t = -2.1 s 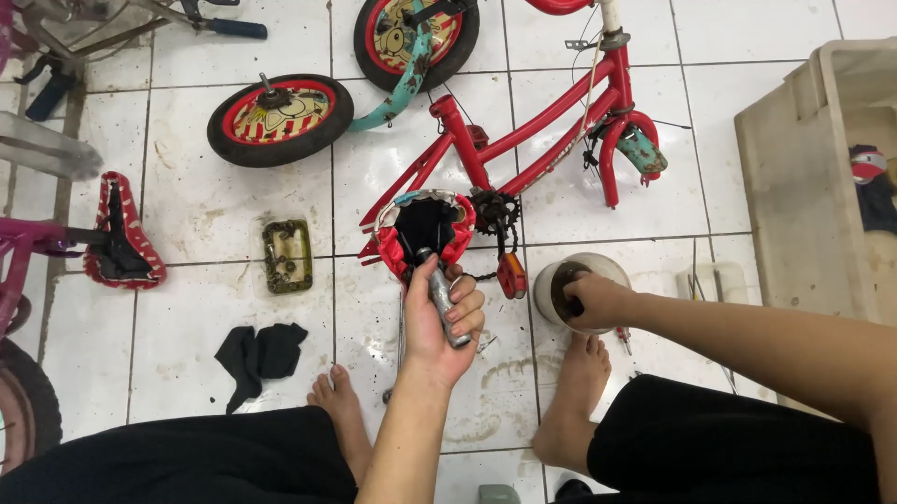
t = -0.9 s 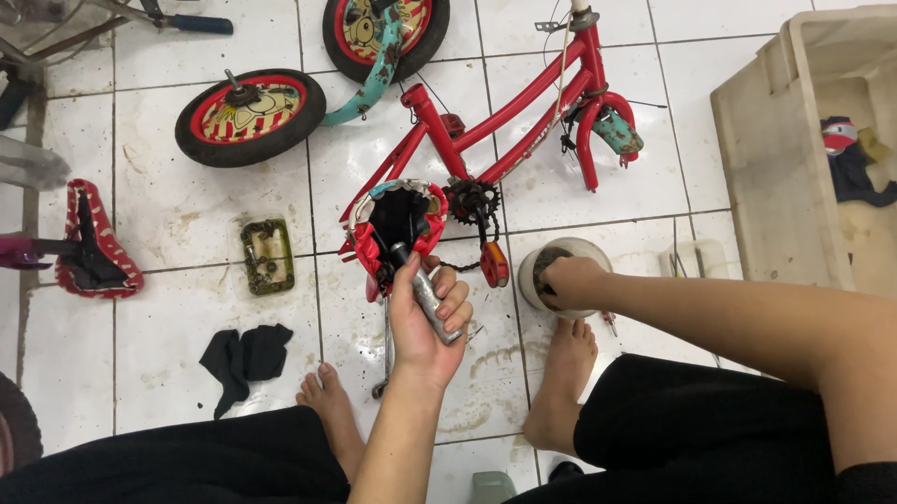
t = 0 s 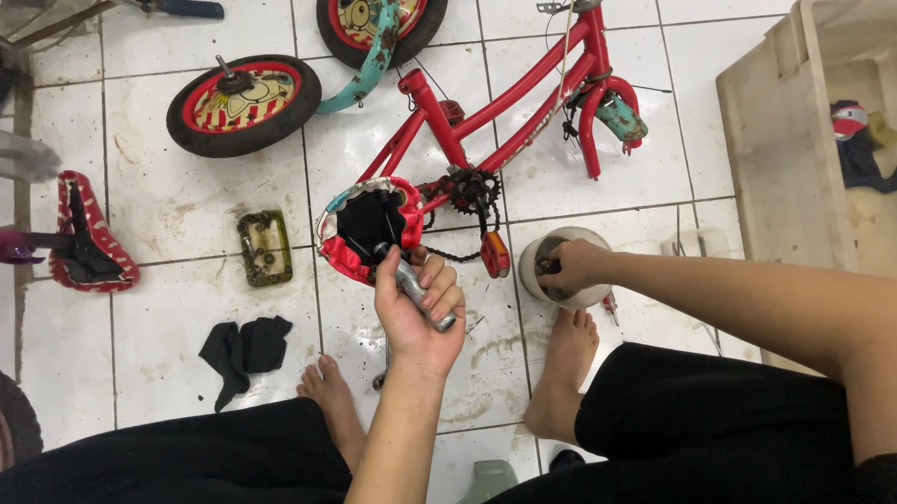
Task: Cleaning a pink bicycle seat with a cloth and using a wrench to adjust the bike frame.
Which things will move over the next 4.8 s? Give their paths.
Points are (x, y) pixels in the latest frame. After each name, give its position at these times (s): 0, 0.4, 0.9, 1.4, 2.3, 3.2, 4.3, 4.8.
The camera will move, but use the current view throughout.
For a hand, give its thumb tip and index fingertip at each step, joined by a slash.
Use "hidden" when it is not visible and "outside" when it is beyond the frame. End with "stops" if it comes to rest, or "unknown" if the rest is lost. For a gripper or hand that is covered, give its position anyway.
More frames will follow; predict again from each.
pink bicycle seat with metal post: (371, 228) (378, 227) (393, 226) (412, 227) (412, 228) (409, 231) (435, 229) (448, 232)
dark navy wiping cloth: (548, 266) (548, 269) (549, 256) (542, 267) hidden hidden (568, 266) (552, 222)
left hand: (394, 247)/(420, 253) (402, 246)/(424, 254) (417, 245)/(435, 257) (429, 244)/(448, 258) (429, 245)/(449, 258) (428, 246)/(448, 259) (458, 250)/(468, 268) (460, 265)/(483, 279)
right hand: (539, 280)/(552, 269) (546, 279)/(557, 275) (543, 263)/(550, 257) (540, 277)/(552, 279) (544, 277)/(553, 277) (542, 277)/(556, 287) (563, 269)/(556, 263) (496, 208)/(479, 186)

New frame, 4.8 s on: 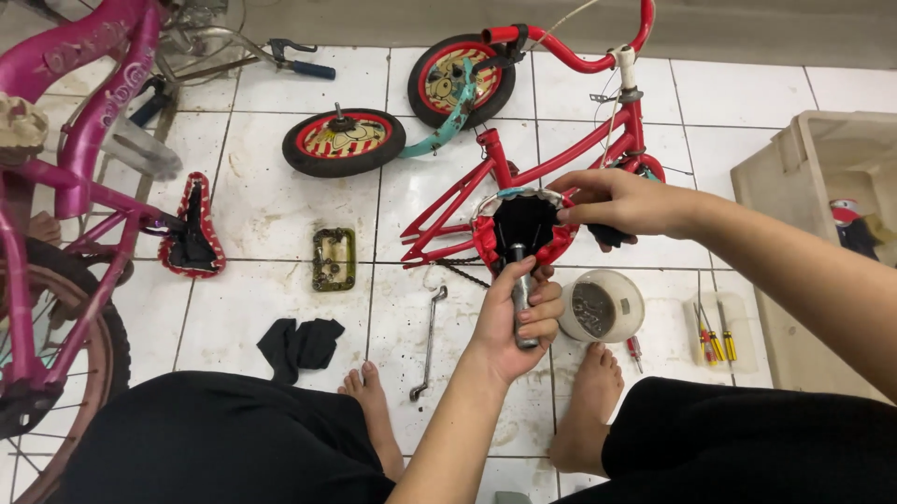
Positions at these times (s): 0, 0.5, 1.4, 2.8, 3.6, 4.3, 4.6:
pink bicycle seat with metal post: (523, 232) (569, 194) (480, 239) (448, 244) (455, 244) (461, 250) (444, 260)
dark navy wiping cloth: (605, 232) (648, 184) (544, 231) (505, 246) (506, 262) (509, 266) (537, 256)
left hand: (531, 257)/(548, 270) (534, 288)/(564, 329) (520, 250)/(489, 241) (464, 235)/(462, 241) (474, 238)/(474, 249) (481, 239)/(481, 253) (469, 254)/(449, 250)
right hand: (564, 216)/(548, 204) (610, 167)/(594, 161) (531, 245)/(514, 221) (502, 271)/(484, 256) (514, 273)/(494, 253) (529, 281)/(498, 257) (520, 285)/(511, 251)

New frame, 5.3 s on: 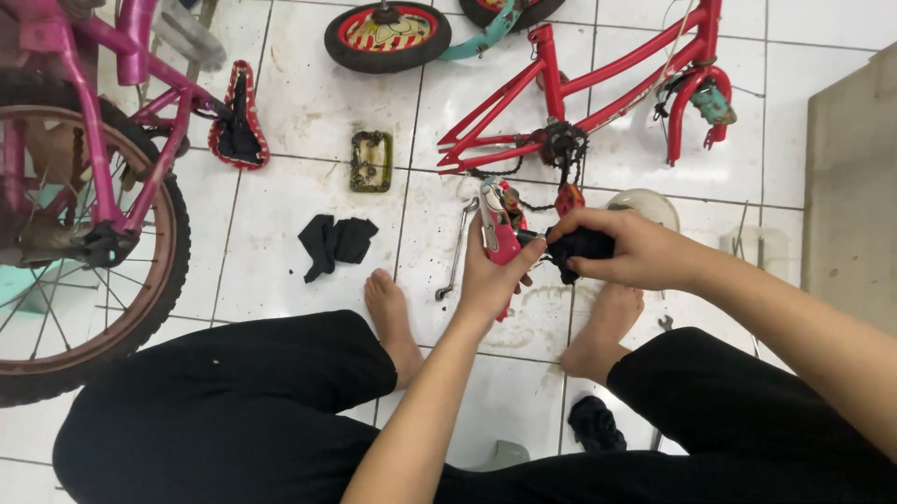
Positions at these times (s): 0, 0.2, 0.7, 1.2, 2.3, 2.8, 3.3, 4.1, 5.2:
pink bicycle seat with metal post: (499, 231) (504, 185) (446, 133) (527, 197) (469, 73) (444, 18) (458, 58) (455, 67) (410, 23)
dark navy wiping cloth: (579, 249) (592, 213) (585, 190) (592, 251) (571, 173) (572, 132) (540, 87) (524, 118) (606, 95)
left hand: (544, 237)/(488, 206) (552, 222)/(489, 150) (503, 213)/(450, 104) (561, 290)/(503, 119) (543, 181)/outside (517, 113)/outside (523, 104)/(446, 13) (528, 110)/(455, 40) (484, 91)/outside
right hand: (571, 270)/(552, 240) (577, 236)/(562, 198) (585, 180)/(557, 164) (570, 201)/(554, 255) (553, 127)/(561, 205) (549, 86)/(539, 142) (523, 109)/(517, 60) (517, 136)/(503, 80) (600, 52)/(569, 107)

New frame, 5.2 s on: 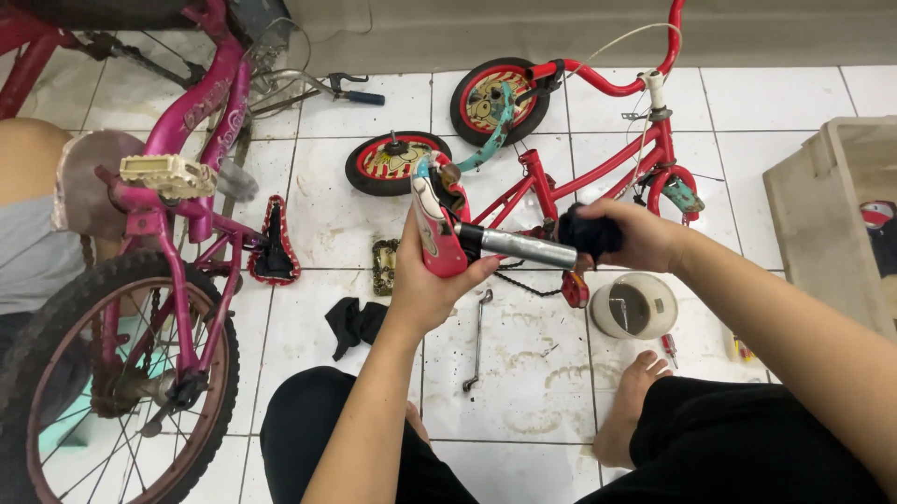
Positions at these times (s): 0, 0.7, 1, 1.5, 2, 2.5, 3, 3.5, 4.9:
pink bicycle seat with metal post: (439, 221) (452, 219) (481, 235) (479, 245) (393, 233) (432, 244) (487, 195) (497, 196) (460, 216)
dark navy wiping cloth: (589, 234) (537, 245) (553, 257) (581, 266) (558, 264) (530, 246) (557, 219) (544, 220) (555, 237)
left hand: (501, 263)/(440, 182) (498, 260)/(418, 194) (534, 265)/(459, 209) (530, 296)/(442, 203) (442, 269)/(352, 191) (464, 230)/(458, 244) (518, 192)/(495, 200) (526, 194)/(498, 198) (536, 267)/(442, 157)
right hand: (577, 205)/(561, 243) (531, 270)/(517, 242) (538, 282)/(524, 255) (564, 271)/(550, 251) (533, 259)/(533, 256) (520, 272)/(502, 262) (565, 229)/(545, 212) (532, 236)/(528, 205) (540, 209)/(525, 233)

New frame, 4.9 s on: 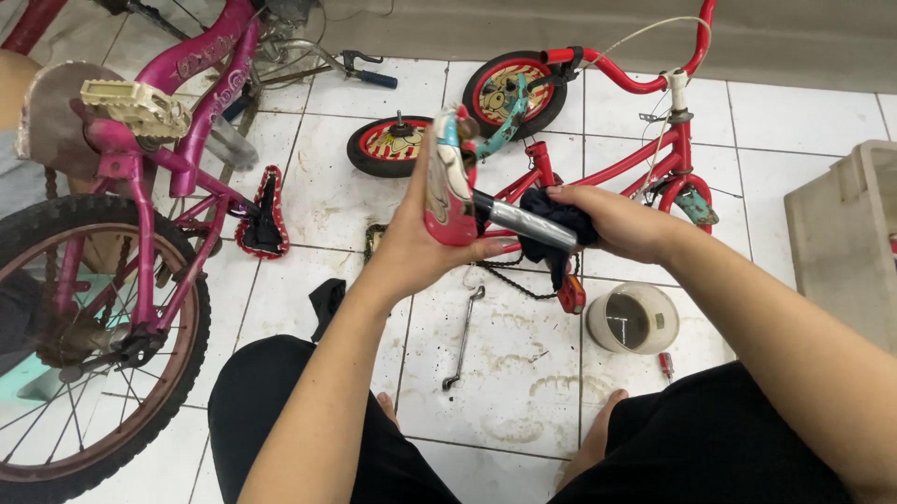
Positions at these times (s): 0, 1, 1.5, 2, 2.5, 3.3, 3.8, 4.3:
pink bicycle seat with metal post: (451, 182) (444, 183) (450, 190) (444, 179) (450, 189) (449, 197) (472, 196) (499, 209)
dark navy wiping cloth: (556, 227) (555, 248) (552, 256) (526, 200) (556, 222) (553, 219) (544, 229) (580, 234)
left hand: (528, 248)/(440, 115) (495, 246)/(406, 115) (499, 254)/(418, 125) (505, 213)/(413, 152) (494, 220)/(414, 155) (479, 198)/(467, 211) (495, 208)/(440, 203) (530, 260)/(458, 180)
right hand: (544, 193)/(524, 219) (540, 211)/(540, 248) (532, 224)/(528, 272) (529, 208)/(517, 185) (550, 241)/(544, 211) (557, 252)/(543, 223) (544, 263)/(529, 229) (561, 236)/(548, 227)

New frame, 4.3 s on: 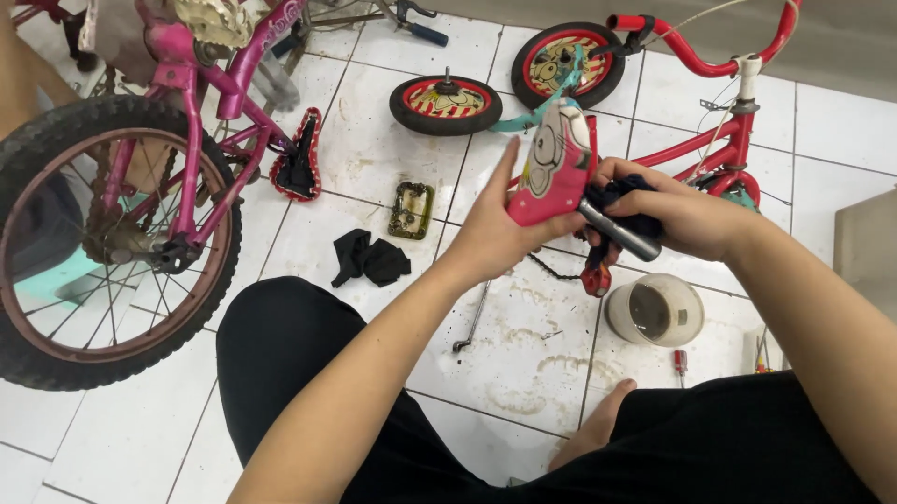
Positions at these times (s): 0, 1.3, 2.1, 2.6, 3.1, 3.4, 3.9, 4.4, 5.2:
pink bicycle seat with metal post: (552, 168) (489, 111) (536, 136) (529, 137) (540, 145) (572, 169) (587, 182) (551, 157) (492, 187)
dark navy wiping cloth: (628, 207) (658, 194) (623, 200) (645, 212) (636, 212) (618, 210) (627, 240) (634, 230) (619, 171)
left hand: (579, 220)/(511, 137) (535, 147)/(468, 81) (570, 182)/(486, 109) (563, 179)/(485, 114) (572, 187)/(490, 117) (618, 216)/(532, 146) (629, 253)/(551, 140) (583, 224)/(533, 106) (501, 148)/(504, 175)
right hand: (608, 207)/(596, 197) (646, 208)/(654, 191) (619, 192)/(597, 176) (617, 227)/(617, 197) (607, 238)/(605, 200) (582, 242)/(593, 194) (609, 165)/(581, 190) (599, 178)/(590, 226) (606, 173)/(620, 113)

